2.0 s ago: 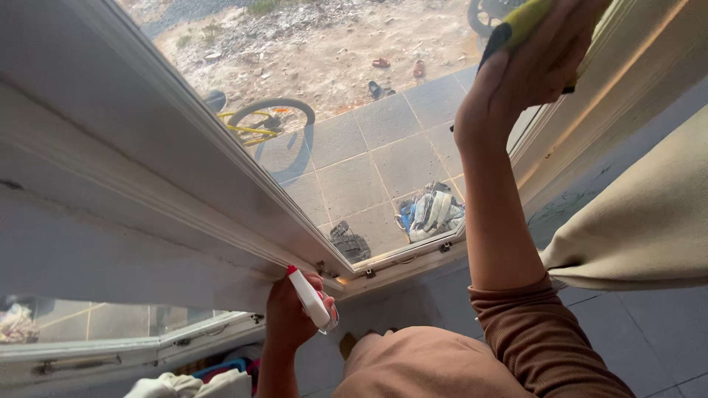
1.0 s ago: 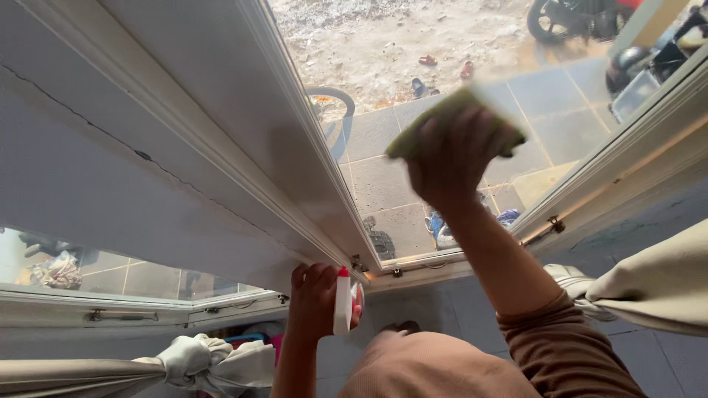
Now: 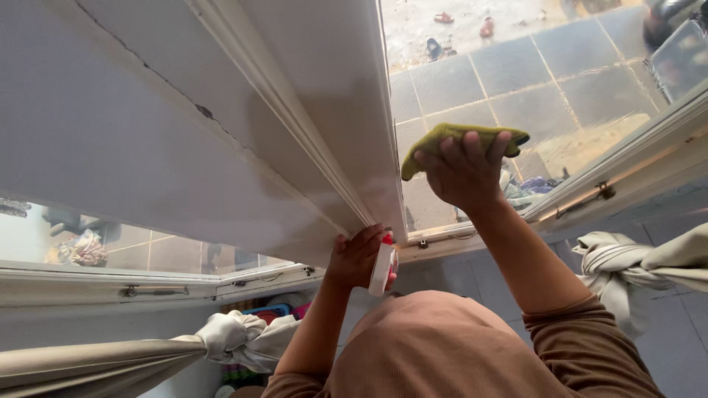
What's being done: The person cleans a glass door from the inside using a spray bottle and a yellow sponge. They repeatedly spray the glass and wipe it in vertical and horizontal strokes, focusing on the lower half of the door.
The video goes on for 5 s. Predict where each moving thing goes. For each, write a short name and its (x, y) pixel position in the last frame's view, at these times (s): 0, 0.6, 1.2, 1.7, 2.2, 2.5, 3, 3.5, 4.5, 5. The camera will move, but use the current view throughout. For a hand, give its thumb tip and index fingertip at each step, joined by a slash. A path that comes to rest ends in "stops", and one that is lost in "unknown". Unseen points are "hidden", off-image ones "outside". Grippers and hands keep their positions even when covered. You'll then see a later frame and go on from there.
spray bottle with white and red trigger: (384, 265) (382, 263) (385, 268) (395, 274) (404, 260) (405, 260) (403, 258) (397, 262) (398, 259) (400, 256)
yellow cleaning cloth with black trim: (462, 142) (436, 164) (498, 111) (614, 118) (613, 146) (502, 157) (598, 94) (669, 68) (474, 95) outside
left hand: (395, 270)/(387, 241) (393, 267)/(388, 233) (396, 271)/(390, 240) (408, 278)/(401, 248) (408, 272)/(401, 237) (410, 267)/(399, 238) (410, 264)/(400, 233) (403, 265)/(397, 230) (405, 265)/(396, 228) (408, 257)/(395, 226)
right hand: (423, 162)/(419, 148) (407, 180)/(412, 168) (464, 143)/(500, 116) (570, 140)/(632, 119) (575, 163)/(632, 143) (471, 175)/(490, 162) (555, 107)/(621, 90) (613, 112)/(688, 66) (421, 139)/(432, 105) (685, 48)/outside

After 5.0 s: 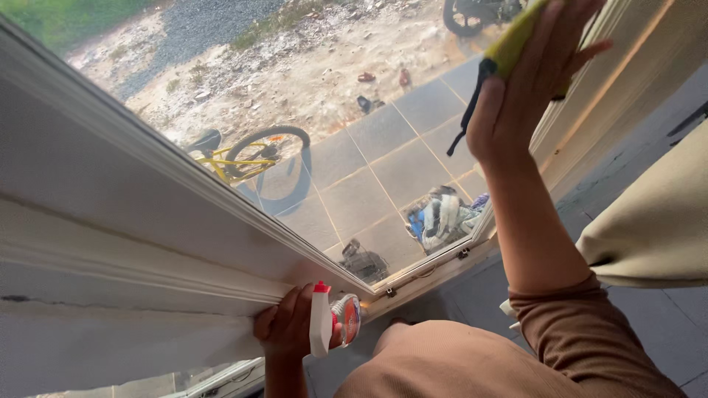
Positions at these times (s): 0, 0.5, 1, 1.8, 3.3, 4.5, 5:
spray bottle with white and red trigger: (331, 321) (332, 313) (326, 315) (311, 327) (332, 322) (332, 322) (327, 317)
yellow cleaning cloth with black trim: (520, 42) (507, 137) (412, 163) (460, 191) (516, 114) (495, 155) (419, 192)
left hand: (336, 321)/(322, 289) (337, 316)/(324, 288) (334, 315)/(322, 293) (317, 334)/(318, 299) (337, 328)/(324, 297) (336, 327)/(322, 296) (330, 325)/(319, 294)
right hand: (504, 78)/(560, 14) (482, 165)/(522, 134) (392, 201)/(416, 169) (454, 197)/(482, 187) (477, 154)/(525, 120) (469, 181)/(506, 151) (399, 222)/(406, 195)

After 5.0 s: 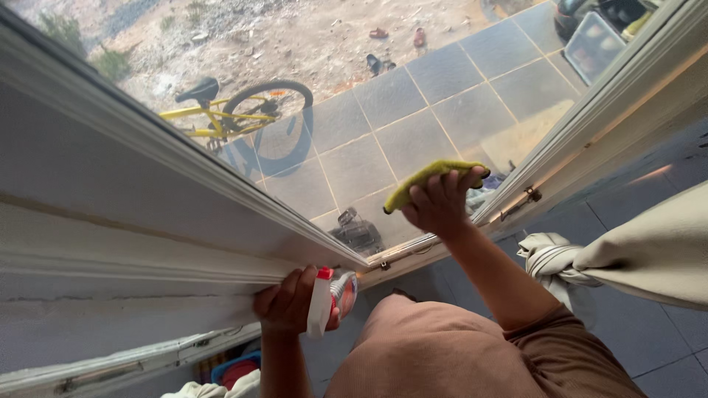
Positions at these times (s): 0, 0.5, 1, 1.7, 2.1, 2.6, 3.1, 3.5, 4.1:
yellow cleaning cloth with black trim: (435, 178) (420, 152) (420, 131) (358, 168) (368, 209) (521, 135) (413, 201) (470, 160) (506, 152)
left hand: (332, 308)/(321, 275) (336, 297)/(320, 274) (334, 296)/(316, 275) (329, 291)/(313, 274) (328, 288)/(316, 271) (334, 299)/(321, 276) (331, 313)/(319, 275) (340, 307)/(325, 269) (340, 310)/(326, 275)
right hand: (409, 207)/(420, 180) (393, 180)/(420, 153) (393, 173)/(422, 138) (336, 202)/(305, 192) (347, 232)/(324, 226) (482, 164)/(534, 131) (393, 217)/(392, 204) (439, 185)/(484, 160) (480, 175)/(519, 139)

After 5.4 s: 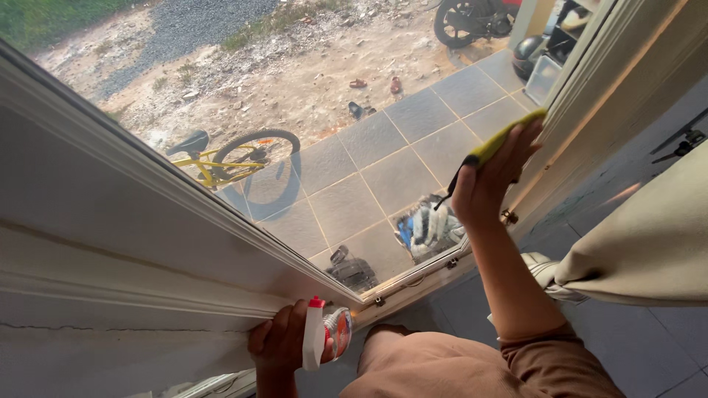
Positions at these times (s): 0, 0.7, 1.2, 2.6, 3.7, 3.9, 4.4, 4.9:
spray bottle with white and red trigger: (323, 334) (321, 333) (318, 331) (313, 320) (322, 316) (324, 315) (326, 317) (329, 312)
yellow cleaning cloth with black trim: (503, 137) (488, 121) (424, 194) (352, 201) (419, 216) (459, 196) (474, 190) (463, 193)
left hand: (329, 335)/(316, 301) (336, 329)/(316, 305) (331, 316)/(312, 301) (322, 310)/(303, 299) (328, 321)/(313, 286) (333, 321)/(315, 287) (330, 322)/(312, 293) (336, 318)/(315, 288)
right hand: (473, 163)/(522, 128) (446, 162)/(492, 122) (409, 219)/(430, 188) (325, 240)/(301, 227) (400, 233)/(409, 222) (439, 213)/(470, 192) (454, 206)/(488, 188) (438, 208)/(475, 195)

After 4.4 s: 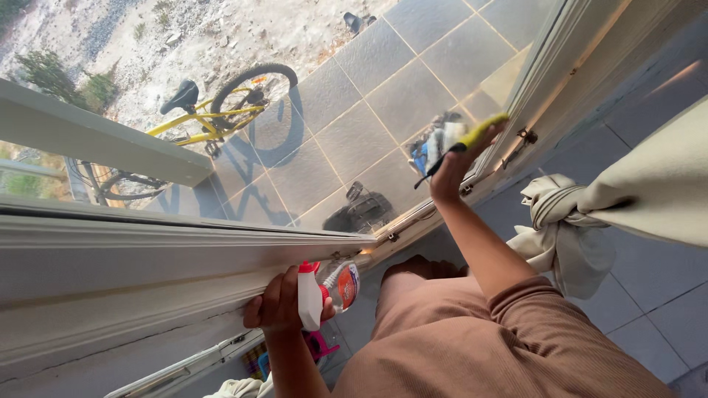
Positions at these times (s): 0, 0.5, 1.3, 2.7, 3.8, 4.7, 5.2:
spray bottle with white and red trigger: (323, 293) (324, 288) (320, 297) (311, 308) stops
yellow cleaning cloth with black trim: (478, 133) (465, 138) (383, 157) (348, 143) (288, 160) (444, 5) outside
left hand: (327, 298)/(307, 269) (331, 295)/(309, 265) (326, 300)/(306, 267) (316, 308)/(299, 271) (327, 301)/(303, 275) (321, 311)/(303, 271) (320, 312)/(308, 274)
right hand: (455, 154)/(495, 128) (436, 160)/(480, 137) (358, 181)/(370, 161) (328, 172)/(326, 161) (288, 211)/(240, 210) (424, 64)/outside (512, 10)/outside

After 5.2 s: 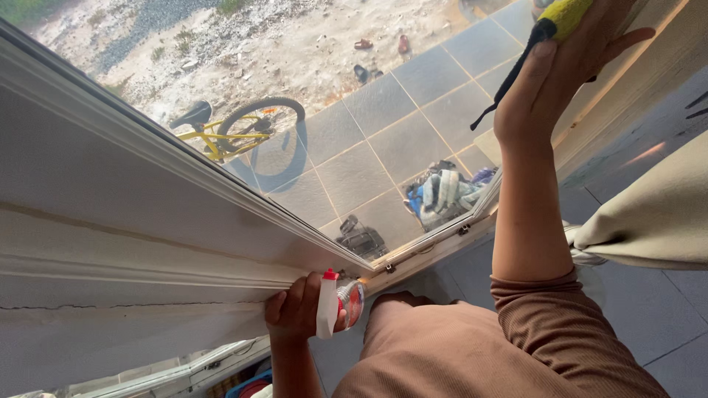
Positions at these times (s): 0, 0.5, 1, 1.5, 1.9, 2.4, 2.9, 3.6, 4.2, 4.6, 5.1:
spray bottle with white and red trigger: (336, 305) (336, 301) (333, 302) (334, 308) (330, 305) (327, 298) (323, 300) (326, 304) (331, 302) (336, 305) (335, 310)
yellow cleaning cloth with black trim: (565, 15) (513, 136) (487, 92) (486, 143) (415, 199) (371, 144) (371, 207) (402, 222) (400, 192) (501, 111) (433, 183)
left hand: (342, 311)/(329, 274) (342, 307)/(325, 276) (340, 306)/(324, 275) (330, 297)/(325, 275) (332, 302)/(321, 271) (333, 291)/(314, 269) (329, 289)/(309, 279) (333, 295)/(318, 270) (336, 305)/(319, 270) (341, 308)/(322, 279) (340, 312)/(327, 276)
right hand: (544, 54)/(613, 0) (486, 159)/(528, 134) (446, 133)/(487, 98) (467, 169)/(496, 141) (390, 219)/(387, 207) (348, 184)/(347, 157) (345, 235)/(329, 224) (382, 243)/(374, 239) (369, 220)/(371, 208) (461, 155)/(500, 117) (407, 196)/(406, 187)

